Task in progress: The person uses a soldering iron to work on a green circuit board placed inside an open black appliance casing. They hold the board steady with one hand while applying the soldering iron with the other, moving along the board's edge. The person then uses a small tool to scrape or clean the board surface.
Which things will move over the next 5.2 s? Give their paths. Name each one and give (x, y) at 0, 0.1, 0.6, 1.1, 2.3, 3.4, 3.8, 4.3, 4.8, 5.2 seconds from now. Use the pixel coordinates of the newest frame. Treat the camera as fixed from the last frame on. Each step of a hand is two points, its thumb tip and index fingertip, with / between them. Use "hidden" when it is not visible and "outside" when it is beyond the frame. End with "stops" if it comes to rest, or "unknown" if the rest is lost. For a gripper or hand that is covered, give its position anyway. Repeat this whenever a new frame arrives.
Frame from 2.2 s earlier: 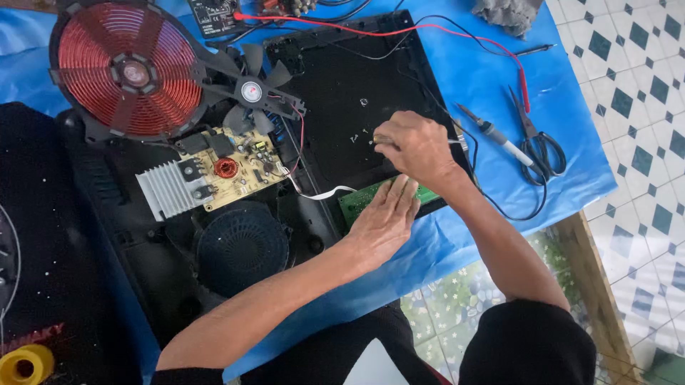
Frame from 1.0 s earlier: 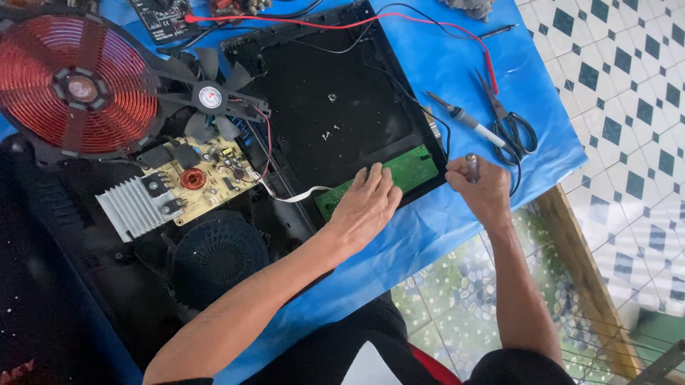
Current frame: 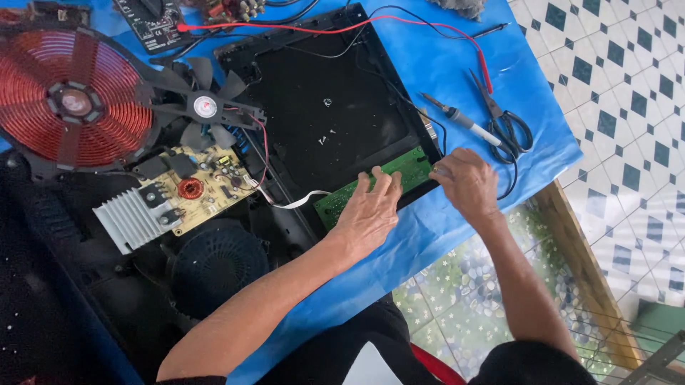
small screwdriver with brass-capped handle: (447, 173) (446, 170) (449, 168) (451, 179) (443, 175) (452, 176) (495, 167) (478, 165) stops
left hand: (383, 215)/(391, 193) (384, 214)/(392, 193) (385, 215)/(392, 195) (383, 214)/(391, 193) (382, 215)/(395, 191) (385, 214)/(397, 189) (391, 213)/(388, 193) (380, 218)/(378, 210) stops
right hand: (430, 175)/(439, 170) (429, 171)/(441, 168) (429, 176)/(436, 164) (441, 180)/(436, 171) (434, 167)/(441, 170) (430, 172)/(435, 166) (482, 162)/(483, 159) (464, 161)/(468, 160) stops

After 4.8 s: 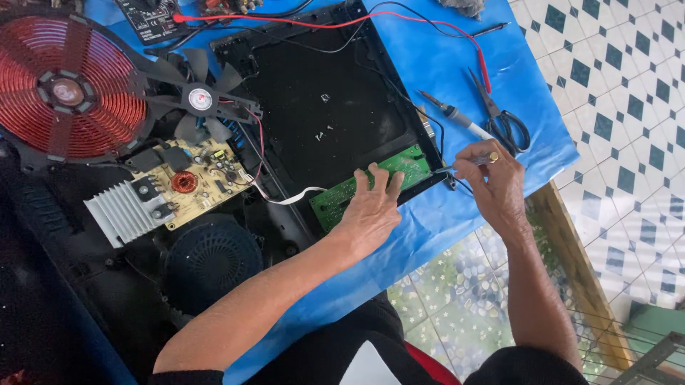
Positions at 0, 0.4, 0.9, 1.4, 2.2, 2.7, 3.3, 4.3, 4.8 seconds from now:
small screwdriver with brass-capped handle: (471, 164) (471, 162) (472, 161) (469, 158) (467, 161) (471, 164) (471, 160) (463, 164) (454, 165)
right hand: (458, 159)/(461, 158) (458, 159)/(460, 157) (458, 154)/(469, 145) (464, 154)/(477, 136) (461, 153)/(492, 125) (474, 155)/(489, 149) (482, 156)/(486, 137) (468, 158)/(475, 149) (453, 160)/(457, 150)

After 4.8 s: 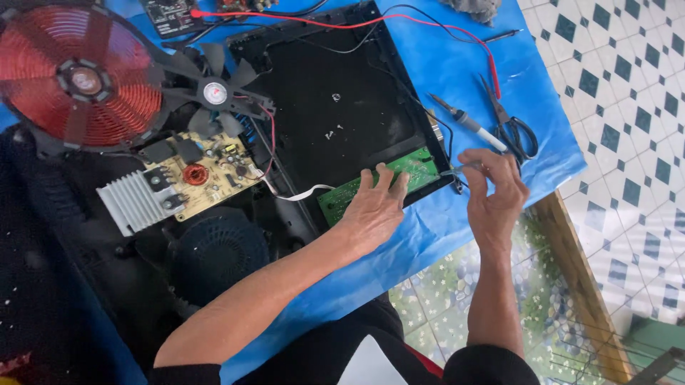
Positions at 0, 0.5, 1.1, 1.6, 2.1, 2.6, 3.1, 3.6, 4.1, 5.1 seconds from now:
small screwdriver with brass-capped handle: (462, 168) (461, 167) (405, 130) (384, 119) (415, 173) (426, 180) (422, 179) (417, 177) (433, 185) (437, 180)
left hand: (386, 212)/(385, 202) (353, 227)/(365, 204) (357, 232)/(364, 205) (359, 231)/(364, 205) (367, 217)/(371, 202) (363, 215)/(368, 199) (361, 215)/(365, 201) (362, 215)/(363, 205) (362, 216)/(363, 205) (359, 217)/(369, 196)
right hand: (462, 163)/(466, 153) (464, 162)/(468, 147) (356, 130)/(354, 129) (339, 127)/(341, 120) (397, 169)/(390, 166) (399, 178)/(400, 175) (395, 181)/(398, 176) (399, 181)/(399, 171) (403, 179)/(398, 176) (402, 181)/(405, 180)

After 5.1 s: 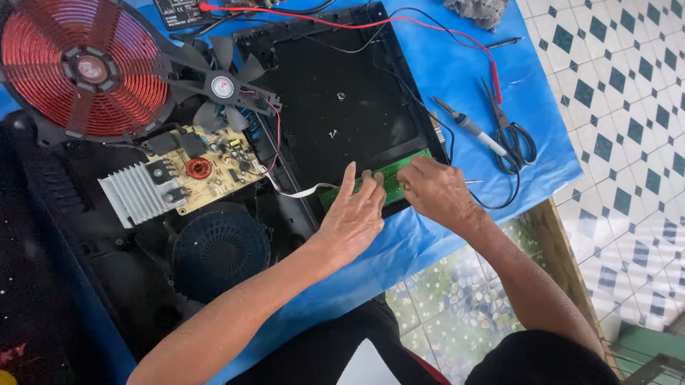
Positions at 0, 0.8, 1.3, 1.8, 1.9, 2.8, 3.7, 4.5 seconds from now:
small screwdriver with brass-capped handle: (439, 183) (428, 186) (450, 167) (440, 170) (437, 170) (434, 170) (434, 173) (430, 169)
right hand: (404, 183)/(408, 181) (401, 183)/(412, 183) (438, 163)/(440, 162) (441, 167)/(438, 162) (441, 165)/(438, 167) (438, 165)/(433, 163) (436, 167)/(448, 155) (426, 168)/(437, 155)

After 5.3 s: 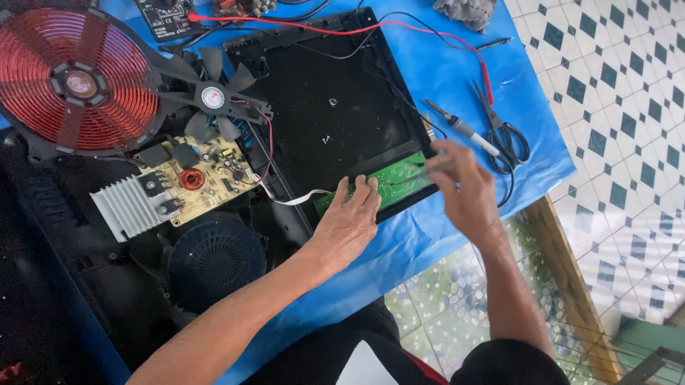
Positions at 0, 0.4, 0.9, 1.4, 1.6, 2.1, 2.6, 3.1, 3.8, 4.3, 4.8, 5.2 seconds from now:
small screwdriver with brass-capped handle: (426, 172) (419, 176) (410, 173) (409, 178) (411, 178) (433, 153) (372, 134) (384, 131) (390, 200) (408, 195) stops
left hand: (356, 220)/(368, 196) (356, 220)/(370, 197) (356, 219)/(373, 199) (358, 218)/(371, 197) (355, 218)/(369, 196) (347, 237)/(360, 212) (343, 232)/(349, 212) (345, 232)/(348, 213) (344, 246)/(348, 227) stops
right hand: (433, 173)/(436, 144) (411, 172)/(429, 164) (399, 163)/(414, 149) (401, 175)/(408, 165) (404, 170)/(421, 166) (425, 142)/(424, 141) (333, 138)/(328, 132) (343, 134)/(349, 130) (369, 196)/(363, 196) (367, 197)/(366, 199) (367, 198)/(368, 194) (372, 198)/(373, 198)

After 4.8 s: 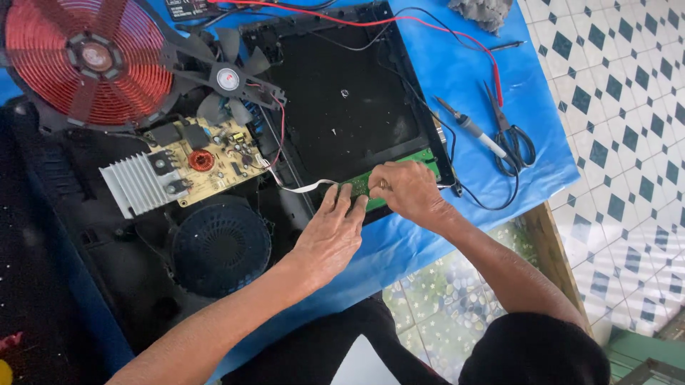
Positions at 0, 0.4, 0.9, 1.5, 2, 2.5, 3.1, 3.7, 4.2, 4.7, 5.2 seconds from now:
small screwdriver with brass-capped handle: (413, 185) (413, 189) (415, 185) (406, 198) (401, 194) (400, 194) (400, 192) (402, 191) (396, 191) stops
right hand: (373, 190)/(375, 186) (378, 191)/(380, 191) (410, 185)/(402, 174) (393, 205)/(392, 194) (392, 197)/(391, 188) (393, 198)/(392, 188) (393, 192)/(395, 182) (394, 190)/(398, 183) (389, 190)/(397, 175) (391, 185)/(395, 179) (395, 185)/(399, 188)

